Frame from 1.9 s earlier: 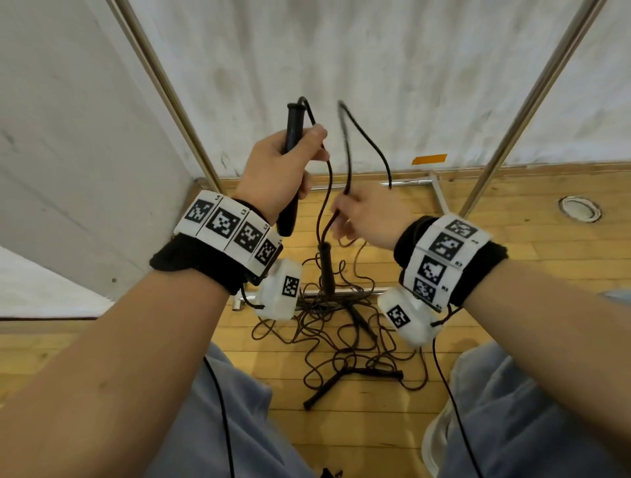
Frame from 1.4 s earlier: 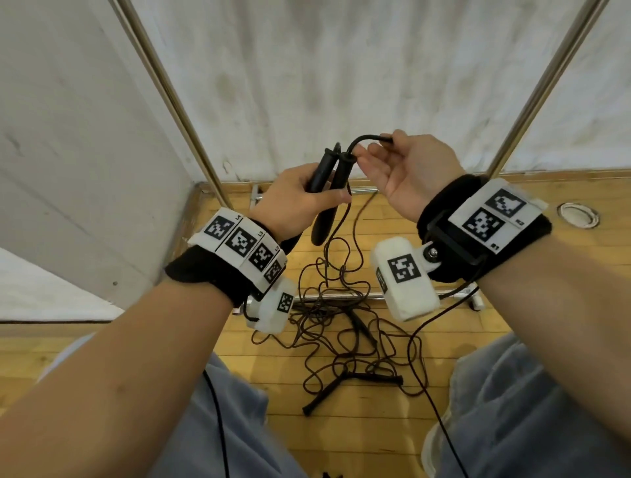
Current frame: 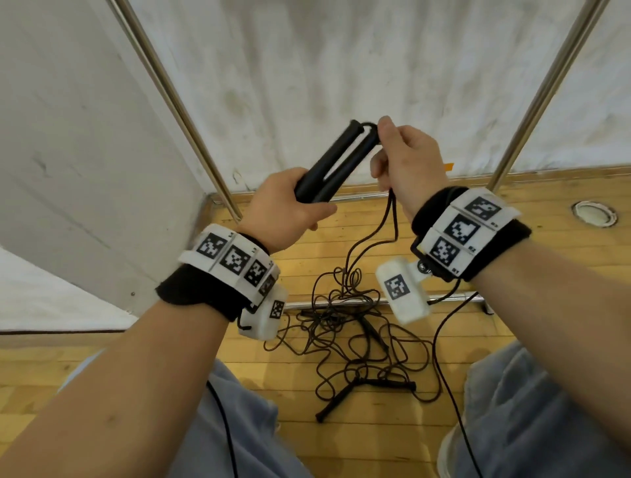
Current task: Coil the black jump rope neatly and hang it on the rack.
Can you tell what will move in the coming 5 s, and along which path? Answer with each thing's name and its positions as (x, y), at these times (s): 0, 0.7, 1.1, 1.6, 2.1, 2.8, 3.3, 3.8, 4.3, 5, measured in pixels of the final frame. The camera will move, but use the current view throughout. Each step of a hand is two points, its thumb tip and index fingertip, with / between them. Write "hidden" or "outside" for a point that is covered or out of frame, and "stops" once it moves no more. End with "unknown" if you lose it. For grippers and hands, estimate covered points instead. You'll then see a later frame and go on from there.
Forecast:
black jump rope: (333, 169) (325, 130) (334, 187) (345, 178) (338, 186) (310, 143) (280, 136) (283, 135) (249, 121) (301, 202)
left hand: (336, 203)/(324, 188) (331, 158)/(324, 146) (324, 213)/(326, 199) (338, 212)/(334, 185) (338, 216)/(334, 205) (318, 172)/(315, 170) (309, 160)/(297, 159) (301, 150)/(306, 157) (271, 135)/(274, 143) (303, 217)/(288, 226)
right hand: (382, 120)/(366, 144) (373, 133)/(357, 162) (367, 140)/(366, 175) (387, 116)/(375, 152) (376, 132)/(374, 165) (373, 132)/(365, 148) (339, 182)/(328, 201) (327, 201)/(319, 226) (302, 234)/(314, 263) (351, 180)/(356, 195)

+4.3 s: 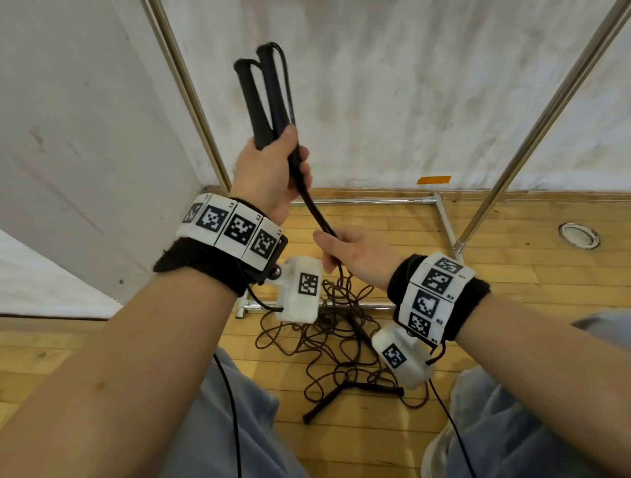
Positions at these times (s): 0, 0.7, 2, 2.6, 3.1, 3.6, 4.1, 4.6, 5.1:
black jump rope: (271, 113) (312, 199) (332, 171) (314, 162) (309, 171) (340, 200) (327, 182) (328, 224) (358, 260)
left hand: (291, 130)/(293, 138) (314, 214)/(296, 223) (330, 186)/(329, 189) (320, 179)/(314, 176) (313, 188)/(302, 183) (341, 230)/(319, 215) (317, 206)/(301, 192) (309, 237)/(306, 228) (341, 272)/(343, 266)
right hand: (313, 231)/(323, 261) (365, 182)/(369, 197) (344, 188)/(374, 219) (327, 202)/(359, 232) (323, 205)/(355, 231) (331, 212)/(334, 242) (320, 214)/(327, 246) (350, 191)/(359, 216) (360, 195)/(394, 206)

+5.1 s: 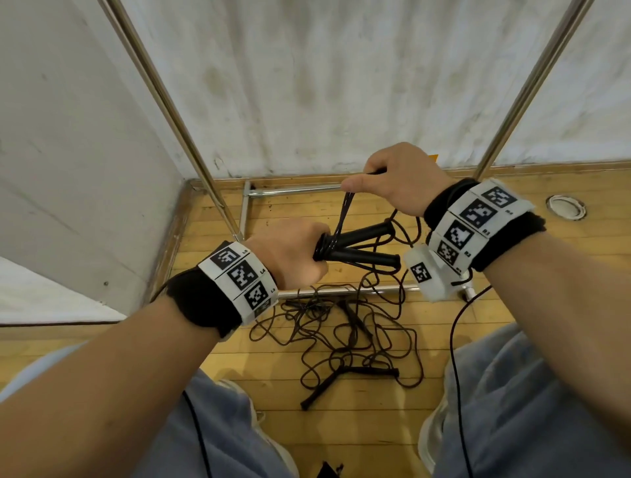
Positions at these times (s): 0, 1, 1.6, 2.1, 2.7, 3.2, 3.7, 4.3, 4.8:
black jump rope: (340, 246) (352, 244) (303, 150) (286, 138) (313, 207) (314, 225) (336, 246) (339, 184) (304, 150)
left hand: (325, 260)/(327, 254) (350, 253)/(335, 253) (296, 149)/(301, 164) (290, 150)/(278, 144) (313, 218)/(305, 204) (321, 228)/(307, 224) (335, 253)/(328, 249) (330, 191)/(332, 192) (301, 152)/(295, 147)
right hand: (338, 179)/(374, 189) (340, 187)/(380, 206) (313, 177)/(316, 211) (327, 193)/(328, 212) (321, 191)/(342, 219) (322, 213)/(327, 235) (349, 198)/(350, 209) (340, 182)/(343, 194) (329, 181)/(323, 201)

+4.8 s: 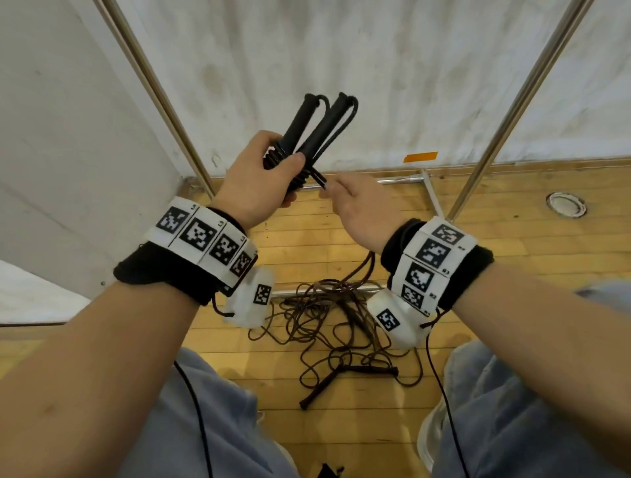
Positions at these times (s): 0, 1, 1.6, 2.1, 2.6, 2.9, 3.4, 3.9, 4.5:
black jump rope: (302, 148) (333, 232) (316, 208) (273, 178) (328, 241) (341, 242) (341, 232) (335, 180) (338, 161)
left hand: (299, 150)/(292, 145) (333, 245)/(334, 226) (323, 237)/(314, 220) (290, 194)/(281, 198) (332, 265)/(325, 240) (347, 252)/(340, 240) (345, 243)/(337, 237) (337, 190)/(327, 193) (336, 168)/(333, 163)
right hand: (327, 179)/(321, 200) (331, 202)/(340, 218) (346, 196)/(348, 211) (341, 236)/(362, 254) (319, 214)/(336, 233) (335, 206)/(347, 218) (346, 191)/(377, 217) (336, 196)/(349, 219) (341, 195)/(335, 201)

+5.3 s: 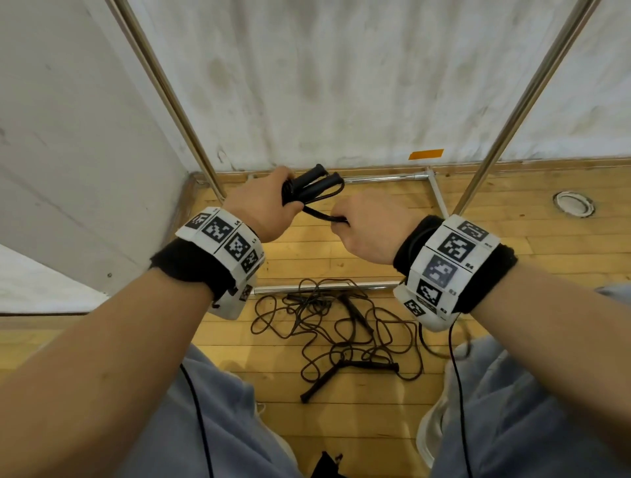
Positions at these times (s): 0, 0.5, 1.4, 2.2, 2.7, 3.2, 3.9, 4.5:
black jump rope: (301, 187) (344, 242) (346, 215) (315, 164) (317, 186) (318, 198) (341, 218) (322, 169)
left hand: (304, 199)/(296, 181) (346, 258)/(345, 239) (355, 230)/(350, 218) (325, 171)/(316, 156) (317, 196)/(306, 174) (316, 212)/(305, 193) (356, 230)/(352, 203) (327, 152)/(332, 165)
right hand: (331, 216)/(339, 228) (338, 204)/(354, 214) (352, 196)/(365, 217) (335, 190)/(338, 214) (334, 216)/(353, 240) (337, 197)/(350, 215) (330, 185)/(363, 207) (339, 163)/(344, 192)

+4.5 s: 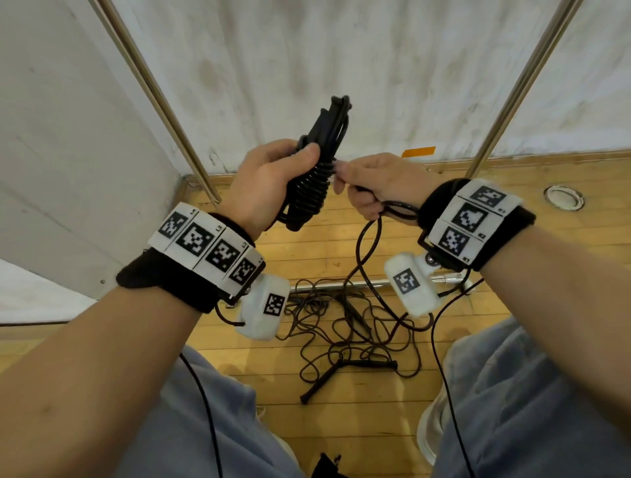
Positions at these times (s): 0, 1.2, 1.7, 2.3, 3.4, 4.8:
black jump rope: (315, 169) (307, 181) (295, 178) (301, 177) (340, 214) (304, 164)
left hand: (320, 152)/(325, 165) (314, 154)/(312, 172) (306, 153)/(302, 162) (305, 181)/(289, 166) (354, 227)/(342, 220) (321, 169)/(297, 155)
right hand: (332, 163)/(338, 192) (320, 213)/(313, 211) (321, 192)/(318, 187) (320, 202)/(334, 224) (336, 173)/(350, 199) (331, 175)/(332, 192)

